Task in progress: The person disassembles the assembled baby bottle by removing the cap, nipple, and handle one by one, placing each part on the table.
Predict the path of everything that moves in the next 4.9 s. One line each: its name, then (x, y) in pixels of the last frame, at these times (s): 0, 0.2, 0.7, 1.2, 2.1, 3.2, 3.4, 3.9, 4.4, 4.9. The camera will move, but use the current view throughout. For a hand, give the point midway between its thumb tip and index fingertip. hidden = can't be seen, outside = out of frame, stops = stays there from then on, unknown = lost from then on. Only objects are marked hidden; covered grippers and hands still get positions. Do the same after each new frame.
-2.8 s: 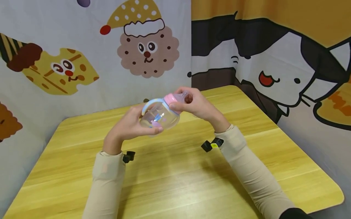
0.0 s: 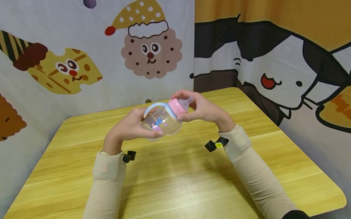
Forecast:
pink nipple collar with straw: (179, 106) (179, 107) (179, 109) (179, 110) (179, 113) (177, 114) (177, 114) (177, 109) stops
right hand: (175, 110) (175, 111) (175, 112) (176, 113) (177, 116) (175, 117) (174, 117) (176, 103) (179, 92) (179, 97)

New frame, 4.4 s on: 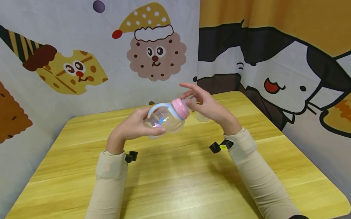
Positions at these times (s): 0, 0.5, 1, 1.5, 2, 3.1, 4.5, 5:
right hand: (184, 93) (184, 98) (182, 107) (181, 109) (181, 109) (180, 111) (183, 112) (186, 109)

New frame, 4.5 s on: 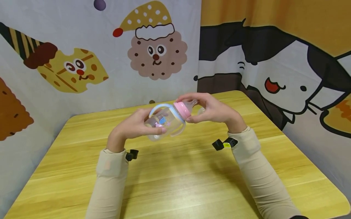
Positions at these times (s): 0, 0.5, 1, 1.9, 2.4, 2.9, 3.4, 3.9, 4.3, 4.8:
pink nipple collar with straw: (184, 109) (187, 106) stops
right hand: (184, 111) (186, 108) stops

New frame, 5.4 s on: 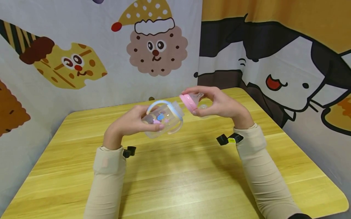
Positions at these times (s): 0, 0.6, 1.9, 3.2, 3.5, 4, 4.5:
pink nipple collar with straw: (190, 102) (191, 101) (193, 100) (196, 98) stops
right hand: (190, 103) (191, 103) (193, 103) (196, 100) stops

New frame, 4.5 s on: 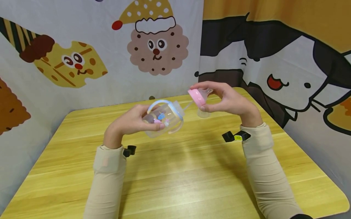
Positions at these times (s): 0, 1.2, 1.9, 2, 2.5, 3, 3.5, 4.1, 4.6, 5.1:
pink nipple collar with straw: (199, 96) (201, 95) (203, 93) (202, 93) (203, 93) (203, 92) (204, 91) (206, 90) stops
right hand: (199, 99) (202, 97) (203, 94) (203, 94) (205, 95) (205, 94) (205, 93) (207, 92) stops

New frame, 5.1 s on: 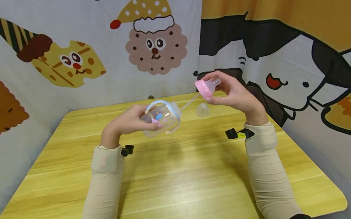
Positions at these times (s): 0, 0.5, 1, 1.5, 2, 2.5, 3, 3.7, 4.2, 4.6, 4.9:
right hand: (207, 90) (208, 89) (209, 88) (209, 88) (210, 88) (211, 87) (212, 86) (213, 86) (211, 87) stops

